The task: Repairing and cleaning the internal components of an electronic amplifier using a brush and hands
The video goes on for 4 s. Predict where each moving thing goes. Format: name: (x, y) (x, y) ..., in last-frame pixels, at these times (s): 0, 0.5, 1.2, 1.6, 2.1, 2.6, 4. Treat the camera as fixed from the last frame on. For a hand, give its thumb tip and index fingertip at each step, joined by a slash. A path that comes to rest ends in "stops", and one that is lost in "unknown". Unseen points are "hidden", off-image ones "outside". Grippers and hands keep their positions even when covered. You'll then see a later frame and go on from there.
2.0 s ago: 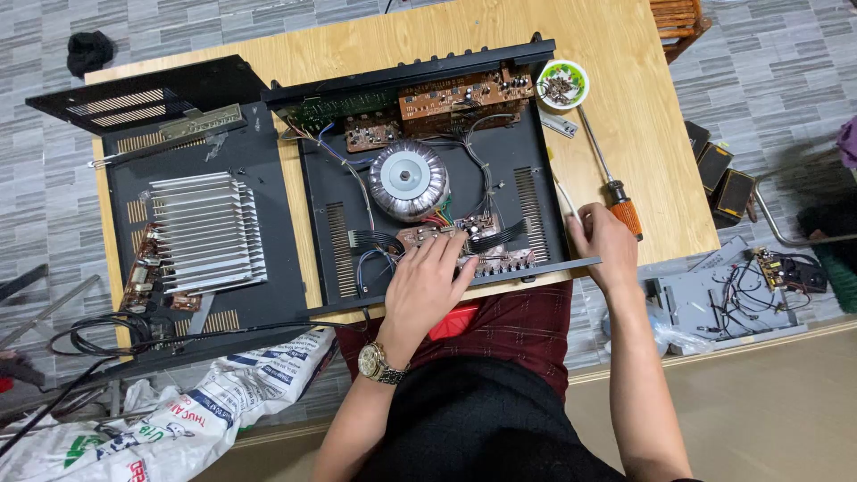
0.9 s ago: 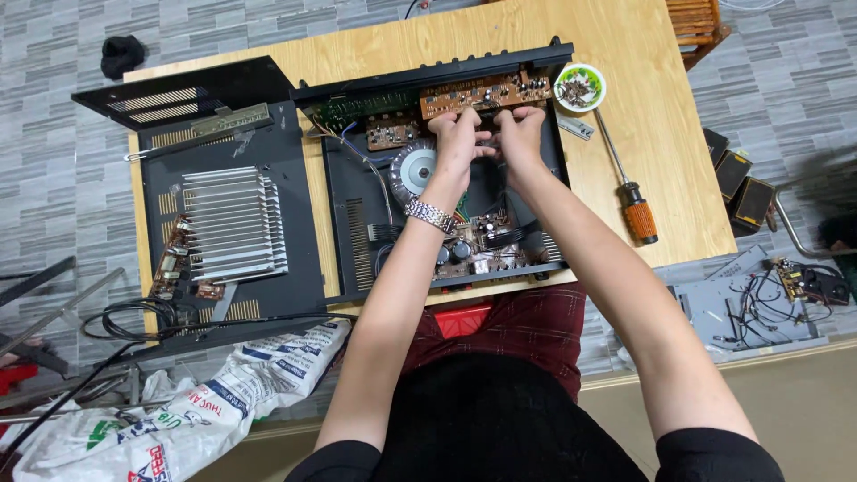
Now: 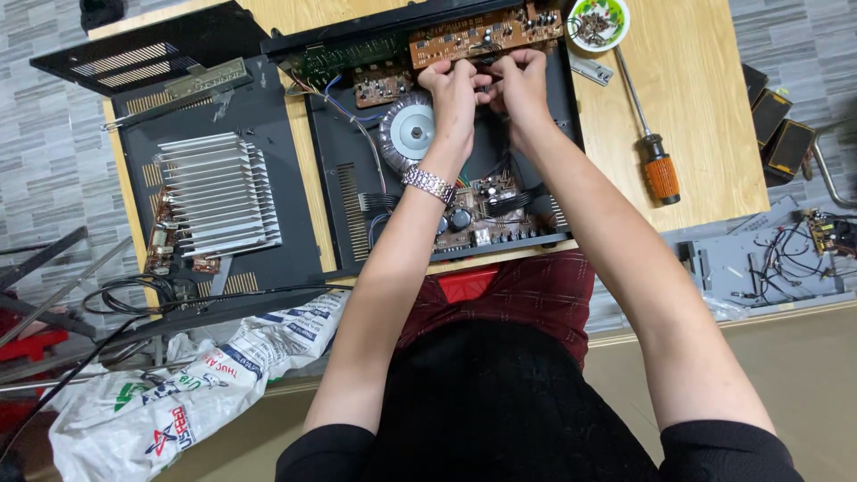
left hand: (468, 69)/(450, 63) (467, 69)/(449, 63) (473, 66)/(455, 65) (480, 74)/(473, 67) (475, 73)/(459, 65) stops
right hand: (498, 67)/(511, 58) (493, 64)/(511, 57) (496, 61)/(515, 59) (505, 68)/(510, 64) (491, 73)/(498, 85) stops

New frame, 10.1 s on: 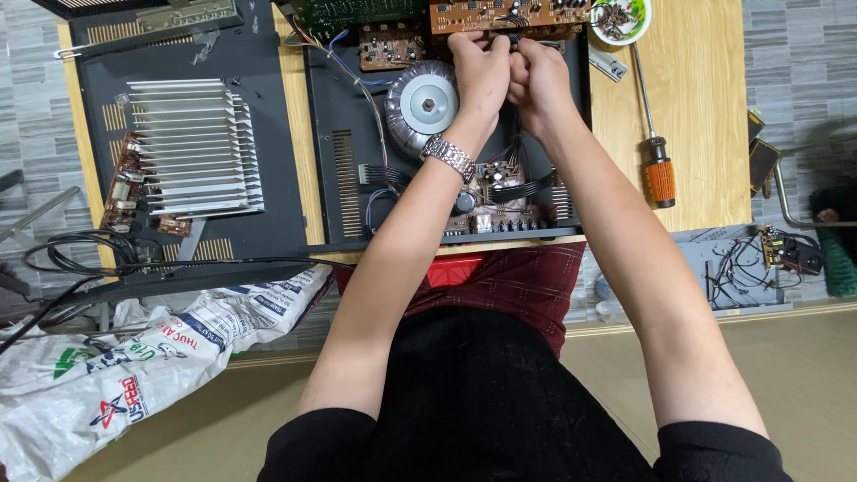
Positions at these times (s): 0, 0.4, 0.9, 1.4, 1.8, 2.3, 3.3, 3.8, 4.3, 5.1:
left hand: (499, 40)/(481, 33) (505, 46)/(481, 36) (508, 48)/(481, 36) (504, 43)/(480, 36) (501, 38)/(480, 32) (503, 46)/(478, 35) (502, 45)/(479, 36) (515, 49)/(504, 63) (517, 67)/(511, 61) (518, 90)/(502, 55)
right hand: (515, 43)/(528, 72) (515, 58)/(522, 61) (517, 51)/(532, 65) (515, 45)/(536, 69) (514, 47)/(527, 64) (511, 55)/(522, 60) (512, 53)/(532, 63) (518, 51)/(514, 50) (622, 144)/(635, 124) (595, 177)/(602, 173)

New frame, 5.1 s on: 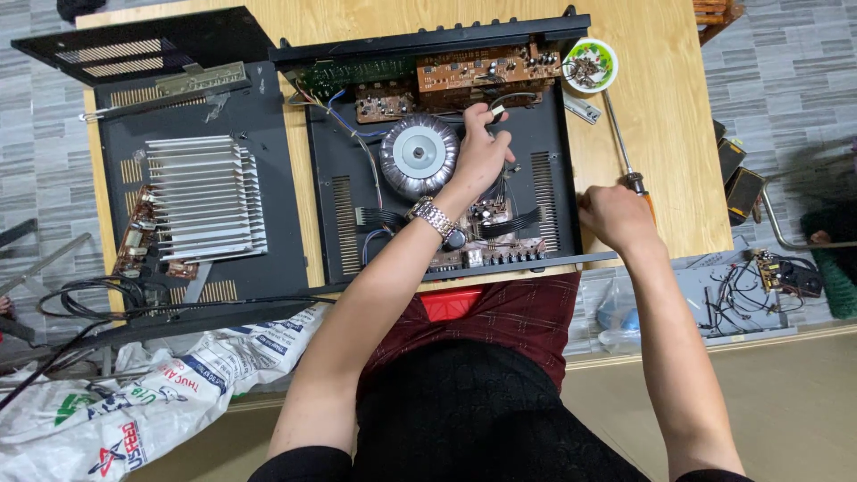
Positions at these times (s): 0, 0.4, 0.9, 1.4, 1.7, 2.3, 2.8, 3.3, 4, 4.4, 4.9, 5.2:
small white-handled brush: hidden hidden hidden (615, 224) (639, 174) (525, 137) (522, 142) (525, 141) (530, 149) (530, 153) (524, 135) (529, 135)
right hand: (580, 213)/(587, 209) (583, 250)/(598, 247) (568, 268)/(582, 260) (621, 250)/(620, 248) (646, 215)/(645, 197) (543, 167)/(529, 148) (534, 172)/(522, 150) (539, 168)/(528, 151) (539, 169)/(530, 154) (540, 169)/(530, 156) (537, 165)/(526, 149) (545, 162)/(532, 150)

